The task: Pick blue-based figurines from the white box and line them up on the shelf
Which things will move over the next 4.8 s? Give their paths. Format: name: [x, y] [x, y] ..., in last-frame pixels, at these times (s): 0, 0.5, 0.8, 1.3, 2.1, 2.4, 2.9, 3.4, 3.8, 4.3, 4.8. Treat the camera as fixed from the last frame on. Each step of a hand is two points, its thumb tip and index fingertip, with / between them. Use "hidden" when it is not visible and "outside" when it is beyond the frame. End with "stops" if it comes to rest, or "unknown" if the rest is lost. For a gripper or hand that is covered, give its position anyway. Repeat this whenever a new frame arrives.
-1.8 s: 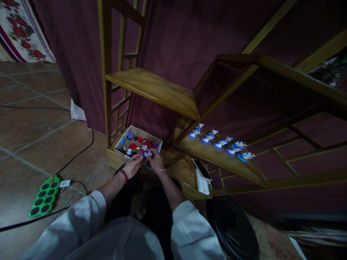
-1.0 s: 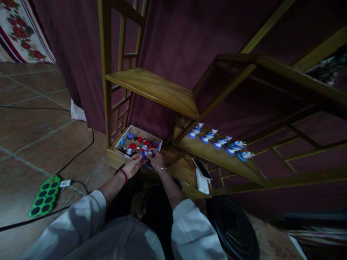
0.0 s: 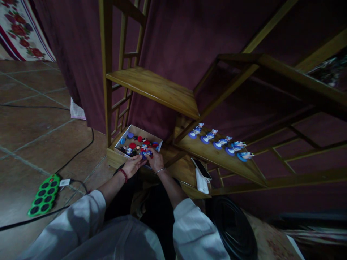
left hand: [143, 156]/[143, 155] [143, 157]/[143, 156] [143, 157]/[143, 156] [143, 158]/[143, 157] [144, 158]/[144, 158] [143, 158]/[143, 158] [144, 159]/[143, 159] [143, 158]/[144, 156] [145, 158]/[144, 156] [145, 154]/[144, 154] [139, 150]/[139, 150]

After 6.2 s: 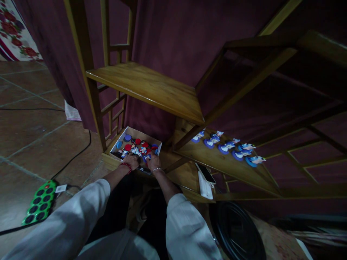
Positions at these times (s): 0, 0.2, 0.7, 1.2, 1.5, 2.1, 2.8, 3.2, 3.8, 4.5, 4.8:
white figurine with blue base: [146, 157] [144, 158] [141, 161] [140, 161] [140, 161] [141, 161] [141, 162] [140, 162] [142, 159] [143, 156] [144, 156]
right hand: [148, 159]/[147, 155] [145, 160]/[145, 157] [142, 163]/[140, 158] [141, 164]/[139, 158] [141, 164]/[139, 160] [140, 164]/[140, 160] [140, 163]/[139, 161] [140, 163]/[139, 161] [144, 160]/[143, 156] [146, 160]/[144, 153] [146, 158]/[145, 152]

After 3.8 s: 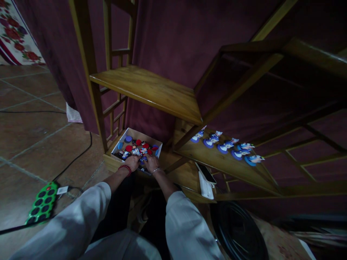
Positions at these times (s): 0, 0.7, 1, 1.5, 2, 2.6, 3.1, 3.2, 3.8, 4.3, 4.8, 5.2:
white figurine with blue base: [143, 160] [144, 157] [145, 157] [148, 159] [157, 165] [177, 173] [193, 175] [195, 175] [211, 170] [212, 159] [203, 149] [202, 150]
left hand: [139, 163]/[142, 159] [141, 160]/[143, 159] [142, 159]/[143, 158] [147, 161]/[146, 159] [155, 167]/[154, 165] [173, 181]/[175, 175] [189, 184]/[189, 174] [191, 184]/[192, 174] [203, 178]/[206, 170] [200, 162]/[209, 152] [194, 156]/[202, 145] [192, 156]/[200, 145]
right hand: [145, 161]/[143, 157] [147, 160]/[144, 154] [147, 159]/[146, 152] [150, 160]/[150, 155] [158, 167]/[156, 166] [179, 178]/[176, 175] [196, 183]/[194, 173] [198, 184]/[197, 172] [210, 184]/[211, 167] [208, 166]/[212, 153] [200, 156]/[204, 143] [199, 156]/[203, 143]

